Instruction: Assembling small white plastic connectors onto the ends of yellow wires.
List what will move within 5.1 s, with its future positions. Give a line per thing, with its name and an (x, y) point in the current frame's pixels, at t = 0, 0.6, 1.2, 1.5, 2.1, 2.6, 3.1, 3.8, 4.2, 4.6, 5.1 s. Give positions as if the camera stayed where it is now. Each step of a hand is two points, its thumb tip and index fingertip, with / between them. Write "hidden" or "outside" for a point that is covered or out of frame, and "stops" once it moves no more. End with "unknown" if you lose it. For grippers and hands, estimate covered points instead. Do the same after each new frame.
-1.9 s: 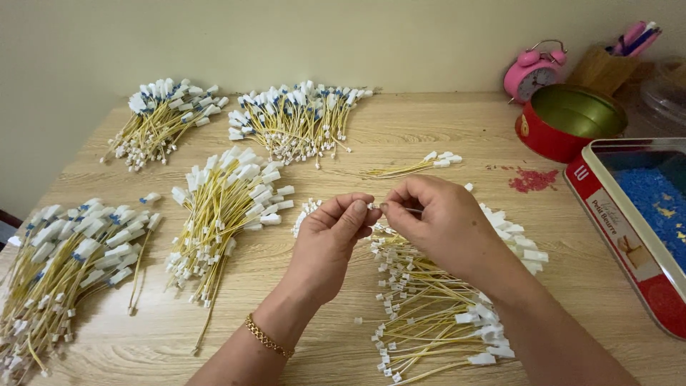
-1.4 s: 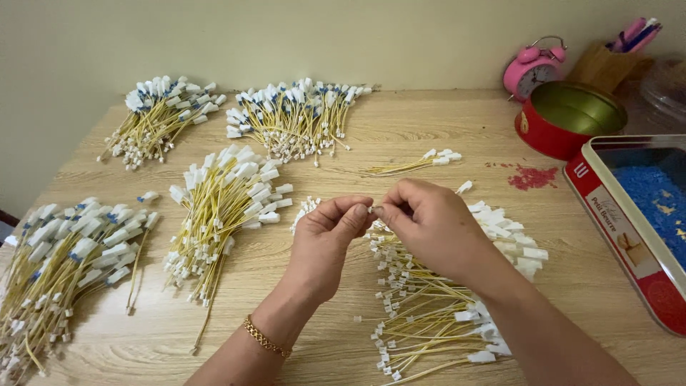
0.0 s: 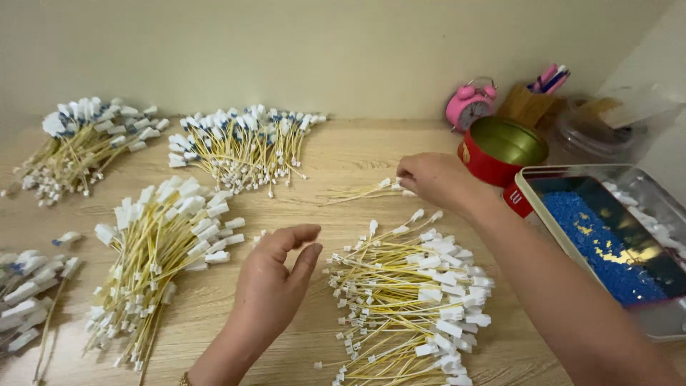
yellow wire with white plug: (370, 192) (348, 266) (310, 259) (316, 255) (318, 258) (320, 240) (346, 228) (318, 253) (320, 258) (321, 261) (330, 266)
left hand: (316, 252)/(316, 234) (336, 279)/(348, 279) (309, 264)/(321, 265) (309, 267)/(318, 258) (306, 261)/(310, 260) (268, 235)/(270, 224) (272, 237)/(250, 238) (306, 262)/(304, 249) (308, 265)/(311, 259) (307, 264)/(310, 249) (306, 266)/(311, 254)
right hand: (404, 182)/(405, 178) (385, 268)/(371, 244) (314, 272)/(302, 260) (329, 260)/(324, 260) (333, 267)/(328, 269) (323, 243)/(329, 247) (352, 235)/(349, 232) (326, 255)/(323, 261) (325, 265)/(323, 272) (328, 265)/(329, 275) (330, 274)/(337, 286)

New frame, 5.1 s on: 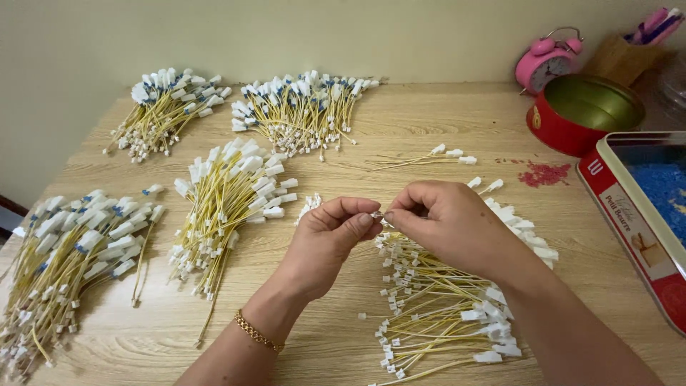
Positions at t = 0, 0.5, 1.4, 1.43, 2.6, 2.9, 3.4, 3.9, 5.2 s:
yellow wire with white plug: (394, 217) (412, 218) (407, 215) (406, 215) (391, 216) (419, 213) hidden hidden hidden
yellow wire with white plug: (429, 162) (429, 162) (429, 162) (429, 162) (429, 162) (429, 162) (433, 163) (424, 162) (375, 205)
small white connector: (376, 214) (379, 218) (380, 216) (380, 216) (381, 217) (394, 215) hidden hidden hidden
left hand: (370, 217)/(374, 206) (375, 220)/(377, 209) (377, 219)/(381, 208) (377, 219)/(381, 208) (376, 218)/(380, 208) (390, 229)/(394, 221) (389, 234)/(395, 222) (408, 205)/(398, 162) (365, 209)/(372, 205)
right hand: (395, 222)/(401, 234) (396, 222)/(399, 232) (388, 220)/(395, 227) (387, 221)/(394, 229) (394, 222)/(393, 225) (450, 218)/(454, 230) (475, 170)/(476, 155) (458, 176)/(467, 175) (390, 211)/(386, 216)

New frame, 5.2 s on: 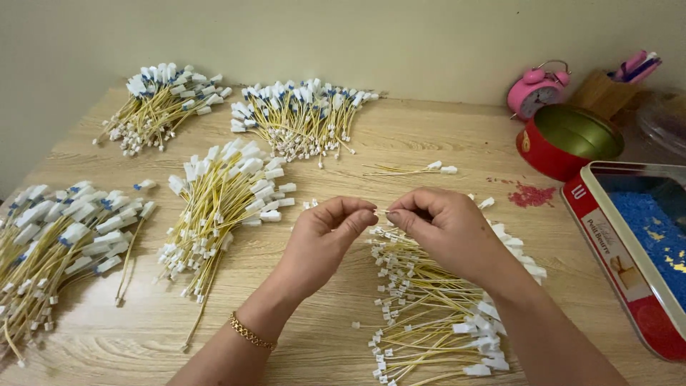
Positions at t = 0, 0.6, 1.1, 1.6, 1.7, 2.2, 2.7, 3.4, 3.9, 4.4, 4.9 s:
yellow wire with white plug: (383, 211) (384, 219) (413, 200) (418, 204) (415, 207) (409, 220) (418, 224) (423, 228) (419, 230) (397, 223) (402, 226)
left hand: (371, 215)/(377, 212) (373, 220)/(377, 221) (307, 187)/(300, 190) (320, 199)/(316, 199) (336, 191)/(337, 190) (378, 225)/(380, 212) (382, 224)/(383, 213) (382, 227)/(383, 216) (384, 229)/(386, 221) (379, 223)/(383, 213) (387, 230)/(390, 221)
right hand: (396, 218)/(391, 222) (394, 231)/(387, 224) (414, 209)/(413, 215) (415, 216)/(414, 225) (412, 216)/(408, 225) (404, 228)/(404, 234) (401, 228)/(403, 239) (404, 234)/(407, 240) (409, 236)/(407, 239) (401, 229)/(401, 239) (403, 236)/(405, 242)

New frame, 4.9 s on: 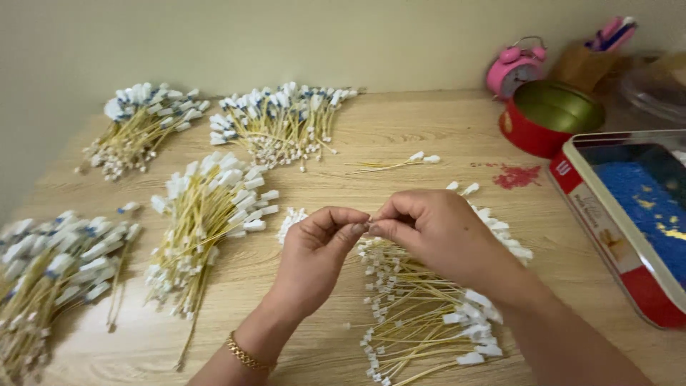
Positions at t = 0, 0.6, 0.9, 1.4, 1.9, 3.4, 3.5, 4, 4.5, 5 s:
yellow wire with white plug: (394, 166) (394, 166) (400, 162) (390, 228) (361, 207) (344, 216) (345, 217) (380, 210) (403, 204) (388, 218)
left hand: (365, 226)/(368, 217) (369, 238)/(375, 227) (357, 222)/(357, 199) (377, 234)/(388, 233) (338, 216)/(345, 222) (339, 221)/(344, 215) (341, 221)/(344, 218) (289, 173)/(303, 173) (316, 220)/(308, 218) (336, 221)/(342, 209)
right hand: (380, 232)/(382, 237) (441, 151)/(435, 143) (438, 162)/(440, 158) (430, 219)/(429, 211) (386, 216)/(381, 182) (356, 212)/(353, 221) (355, 216)/(351, 227) (372, 216)/(369, 222) (384, 210)/(385, 214) (373, 224)/(372, 230)

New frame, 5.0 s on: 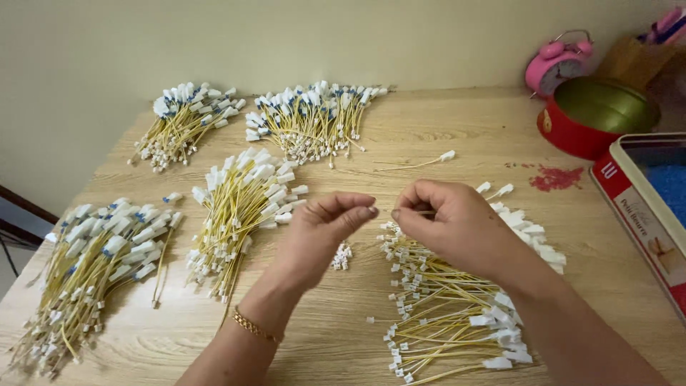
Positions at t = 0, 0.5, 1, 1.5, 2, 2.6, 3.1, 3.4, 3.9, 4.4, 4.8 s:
yellow wire with white plug: (418, 212) (414, 218) (413, 219) (410, 222) (391, 220) (404, 218) (388, 215) (406, 219) (382, 218) (431, 210) hidden
yellow wire with white plug: (416, 165) (416, 165) (416, 165) (416, 165) (416, 165) (416, 165) (416, 165) (416, 165) (416, 165) (416, 165) (430, 163)
small white connector: (373, 209) (379, 218) (378, 218) (382, 222) (379, 219) (380, 218) (375, 215) (377, 216) (373, 216) hidden hidden
left hand: (366, 216)/(372, 204) (375, 221)/(379, 209) (372, 221)/(379, 211) (379, 224)/(382, 213) (374, 221)/(377, 211) (376, 222)/(379, 214) (370, 216)/(374, 208) (373, 219)/(375, 209) (370, 218)/(372, 209) (398, 222)/(400, 216) (385, 221)/(391, 203)
right hand: (403, 219)/(401, 225) (398, 224)/(401, 233) (395, 228)/(401, 235) (396, 227)/(400, 232) (400, 222)/(398, 232) (392, 224)/(389, 229) (393, 222)/(391, 229) (387, 225)/(387, 233) (392, 224)/(387, 229) (464, 197)/(464, 202) (457, 163)/(454, 161)

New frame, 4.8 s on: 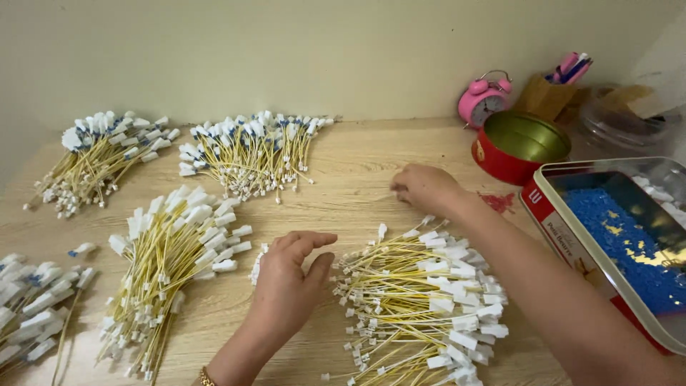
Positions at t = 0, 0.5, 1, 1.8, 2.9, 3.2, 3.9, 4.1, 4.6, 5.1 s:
yellow wire with white plug: (373, 194) (351, 270) (332, 284) (309, 278) (324, 257) (321, 258) (322, 261) (320, 262) (318, 268) (340, 271)
small white connector: hidden hidden hidden hidden hidden hidden hidden hidden (274, 238) (309, 262)
left hand: (327, 263)/(333, 243) (348, 269)/(350, 265) (317, 285)/(321, 284) (300, 277)/(308, 272) (223, 221)/(226, 213) (244, 251)/(249, 245) (249, 254)/(253, 254) (253, 259)/(253, 256) (267, 245)/(281, 222) (301, 267)/(306, 251)
right hand: (397, 193)/(395, 191) (383, 261)/(376, 249) (363, 265)/(351, 246) (336, 270)/(334, 273) (332, 260)/(333, 266) (337, 259)/(339, 269) (341, 263)/(337, 267) (340, 263)/(336, 269) (334, 268)/(331, 274) (327, 272)/(333, 280)

